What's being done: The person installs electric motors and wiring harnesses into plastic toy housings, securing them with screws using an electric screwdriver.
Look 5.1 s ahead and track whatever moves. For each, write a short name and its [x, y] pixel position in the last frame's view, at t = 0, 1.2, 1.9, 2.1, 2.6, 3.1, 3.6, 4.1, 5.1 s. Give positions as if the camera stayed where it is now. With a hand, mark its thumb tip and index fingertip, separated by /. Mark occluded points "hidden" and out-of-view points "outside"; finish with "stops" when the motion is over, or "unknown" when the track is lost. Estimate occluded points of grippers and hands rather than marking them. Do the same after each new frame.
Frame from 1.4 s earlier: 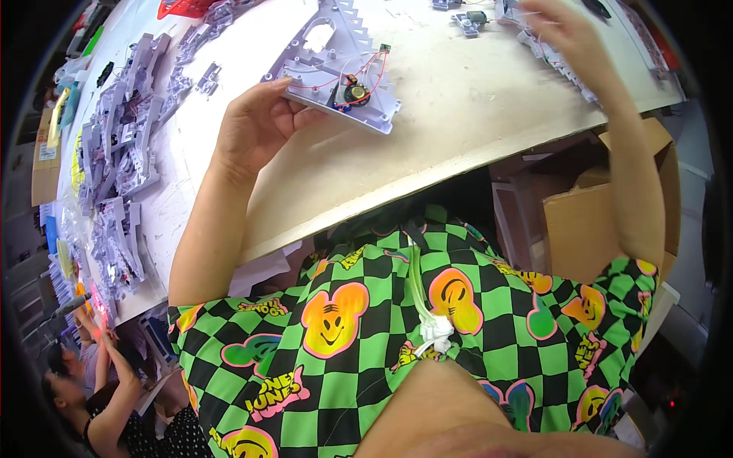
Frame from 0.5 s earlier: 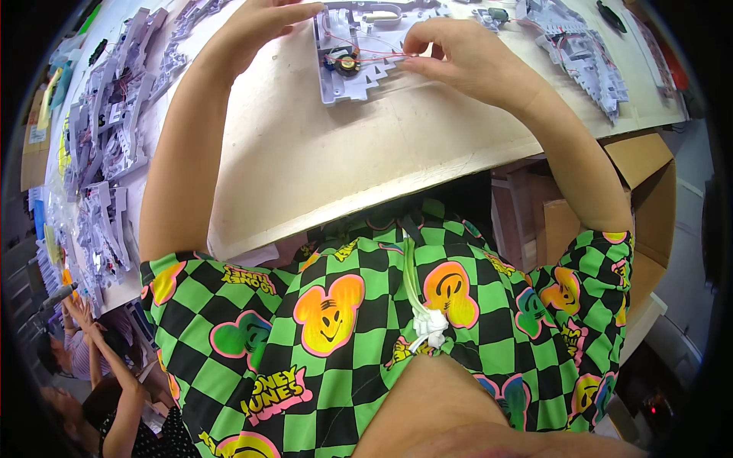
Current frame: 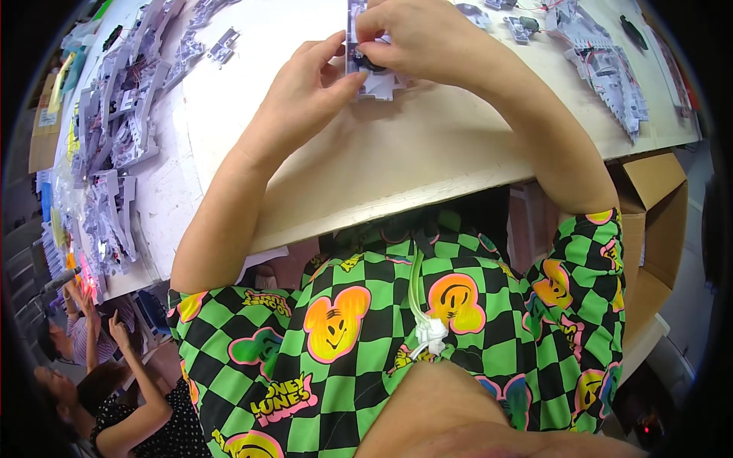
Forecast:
large lavender serrated toy housing: [371, 66] [395, 51] [435, 58] stops
small motor with blue cap: hidden [350, 24] [337, 26] [338, 27] [314, 9] [305, 13] outside [333, 5] outside
small black speaker with red wires: [370, 60] [377, 24] [362, 29] [365, 27] [373, 29] [372, 27] [423, 38] stops
left hand: [364, 79]/[355, 35] [365, 37]/[351, 13] [354, 43]/[340, 17] [352, 41]/[337, 19] [308, 13]/outside [292, 2]/[312, 2] outside [334, 14]/outside [347, 4]/outside
right hand: [369, 47]/[375, 43] [375, 8]/[375, 21] [376, 44]/[377, 28] [366, 41]/[369, 19] [379, 46]/[374, 23] [381, 22]/[379, 16] [404, 35]/[419, 30] [439, 39]/[444, 39] [378, 15]/outside

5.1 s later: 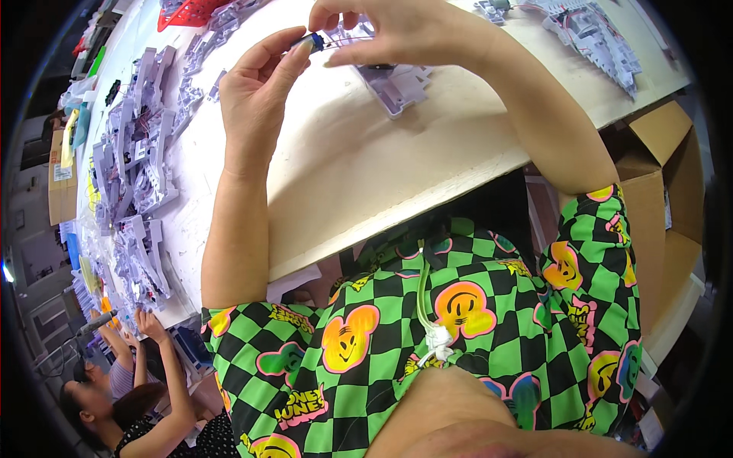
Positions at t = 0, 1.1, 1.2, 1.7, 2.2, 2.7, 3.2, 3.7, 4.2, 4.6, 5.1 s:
small motor with blue cap: [312, 44] [334, 63] [337, 60] [330, 47] [326, 58] [340, 72] [314, 63] [321, 62] [334, 58] stops
small lavender forked bracket: [216, 88] [265, 78] [279, 78] [287, 83] [213, 136] [112, 285] hidden hidden hidden hidden hidden
small lavender forked bracket: hidden hidden hidden hidden hidden hidden hidden hidden [251, 50] [258, 35] [247, 79]
left hand: [305, 50]/[303, 31] [274, 97]/[260, 67] [292, 96]/[277, 62] [306, 98]/[289, 63] [253, 130]/[224, 107] [116, 276]/[104, 281] [82, 268]/[74, 268] [211, 52]/[205, 32] [264, 65]/[250, 42] [265, 39]/[255, 20] [224, 95]/[259, 71]
right hand: [333, 54]/[325, 29] [349, 72]/[349, 58] [350, 65]/[353, 53] [346, 51]/[347, 38] [346, 61]/[344, 43] [352, 78]/[348, 63] [330, 67]/[331, 51] [336, 65]/[336, 51] [348, 63]/[348, 48] [344, 60]/[345, 48] [345, 68]/[344, 55]

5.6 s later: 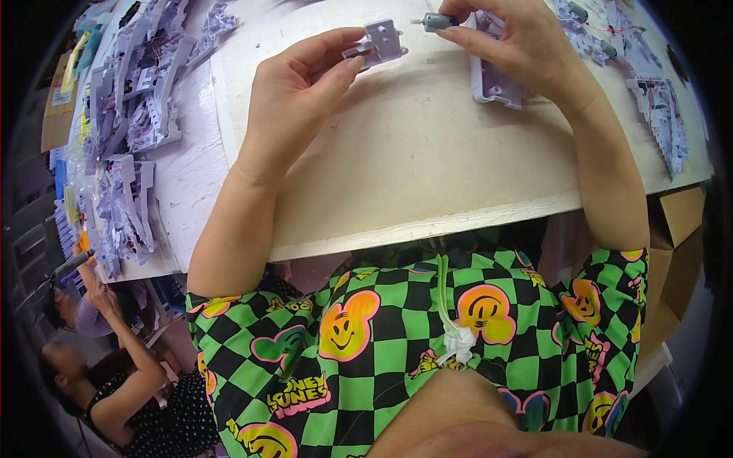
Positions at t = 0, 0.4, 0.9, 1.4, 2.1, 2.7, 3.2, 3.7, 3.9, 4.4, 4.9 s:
small motor with blue cap: [438, 22] [438, 25] [444, 53] [442, 45] [430, 26] [433, 21] [436, 27] [447, 46] [447, 56] [441, 51] [420, 27]
small lavender forked bracket: [379, 44] [386, 54] [196, 41] hidden hidden hidden hidden hidden hidden hidden hidden
small lavender forked bracket: outside outside outside outside outside outside [371, 29] [211, 41] [63, 189] hidden hidden
left hand: [355, 62]/[356, 33] [358, 67]/[361, 42] [166, 86]/[163, 56] [89, 210]/[86, 211] [262, 8]/outside [339, 2]/outside [357, 58]/outside [210, 65]/[155, 27] [78, 181]/[58, 186] [66, 215]/[60, 224] [256, 30]/outside
right hand: [457, 34]/[458, 20] [455, 37]/[458, 23] [467, 57]/[461, 34] [464, 55]/[458, 32] [446, 33]/[450, 21] [452, 31]/[452, 13] [450, 39]/[452, 26] [474, 55]/[471, 33] [468, 64]/[462, 42] [458, 60]/[454, 39] [437, 37]/[440, 20]

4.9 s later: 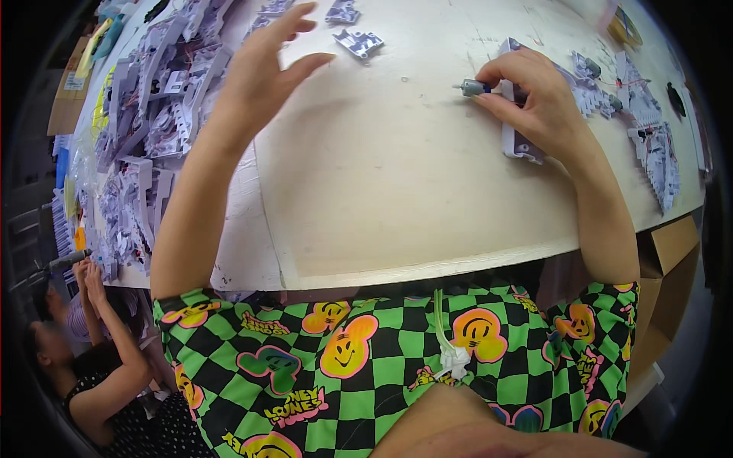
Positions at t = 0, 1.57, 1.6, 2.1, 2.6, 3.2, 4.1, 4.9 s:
large lavender serrated toy housing: [523, 105] [523, 105] [523, 105] [523, 105] [533, 107] stops
small motor with blue cap: [473, 87] [470, 101] [473, 104] [465, 130] [451, 105] [471, 106] [466, 126] [445, 121]
small lavender forked bracket: [359, 45] [391, 92] [379, 87] hidden hidden hidden hidden hidden
small lavender forked bracket: [342, 11] [342, 11] [342, 11] [342, 11] [342, 11] [364, 12] [308, 70] hidden
left hand: [317, 58]/[310, 8] [373, 116]/[377, 70] [348, 110]/[347, 60] [92, 220]/[80, 222] [69, 152]/[59, 145] [368, 31]/[349, 6] [292, 99]/[278, 53] [64, 179]/[54, 181]
right hand: [487, 98]/[491, 83] [488, 113]/[489, 96] [485, 115]/[486, 98] [485, 136]/[482, 120] [474, 115]/[477, 100] [488, 116]/[490, 102] [484, 133]/[485, 117] [459, 128]/[463, 116]

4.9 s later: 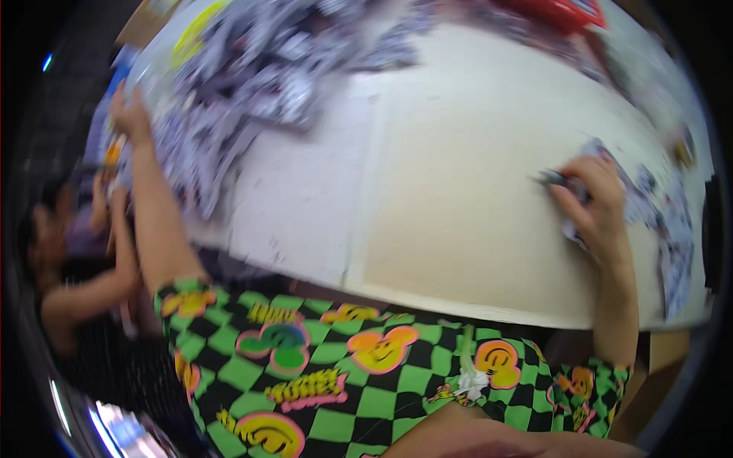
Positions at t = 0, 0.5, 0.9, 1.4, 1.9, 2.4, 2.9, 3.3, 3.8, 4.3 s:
small motor with blue cap: [552, 177] [565, 165] [565, 174] [567, 174] [576, 172] [573, 183] [562, 189] [576, 179] [556, 179] [552, 179]
small lavender forked bracket: hidden [522, 51] [522, 51] [522, 51] [579, 47] [585, 74] [524, 178] [531, 180] stops
left hand: [135, 88]/[122, 85] [504, 15]/outside outside [445, 28]/[436, 27] [584, 59]/[587, 42] [590, 62]/[594, 74] [530, 173]/[532, 139] [516, 196]/[534, 160] [526, 192]/[543, 167] [526, 192]/[546, 172]
right hand: [560, 187]/[566, 179] [572, 177]/[578, 166] [573, 186]/[579, 176] [573, 182]/[579, 172] [578, 184]/[585, 172] [573, 197]/[579, 186] [568, 201]/[573, 189] [581, 192]/[586, 182] [563, 190]/[568, 176] [560, 190]/[567, 178]

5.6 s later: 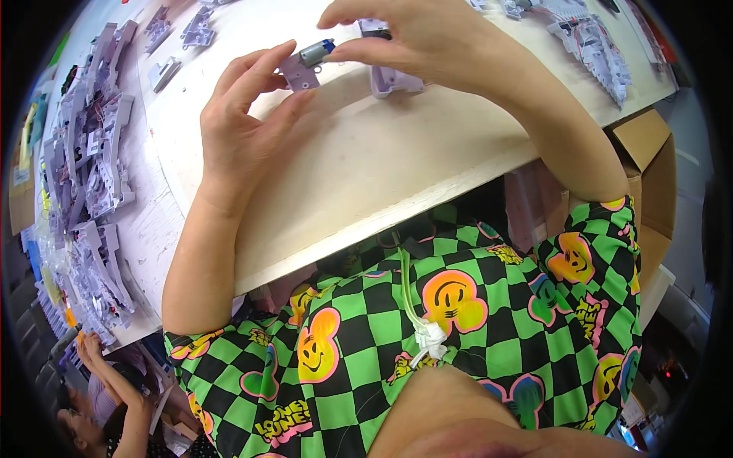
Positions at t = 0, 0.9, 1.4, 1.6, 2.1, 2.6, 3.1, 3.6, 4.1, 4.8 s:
small motor with blue cap: [315, 53] [301, 64] [281, 56] [280, 63] [282, 68] [289, 81] [293, 81] [252, 94] [310, 68] [290, 100]
small black speaker with red wires: [378, 33] [378, 33] [378, 33] [378, 33] [368, 50] [369, 50] [372, 47] hidden hidden hidden
small lavender forked bracket: [300, 72] [290, 99] [290, 99] [290, 99] [290, 99] [290, 99] [290, 99] [290, 99] [292, 119] [285, 112]
left hand: [303, 94]/[291, 43] [294, 73]/[296, 52] [264, 68]/[266, 46] [257, 75]/[261, 55] [270, 86]/[261, 52] [287, 101]/[278, 69] [293, 103]/[279, 63] [260, 102]/[236, 64] [302, 145]/[282, 104] [303, 125]/[284, 93]
right hand: [343, 55]/[338, 30] [316, 69]/[314, 52] outside [348, 9]/[343, 11] [375, 52]/[368, 51] [380, 53]/[366, 51] [325, 43]/[325, 44] [275, 92]/[273, 78] [321, 70]/[312, 54] [307, 101]/[300, 89]

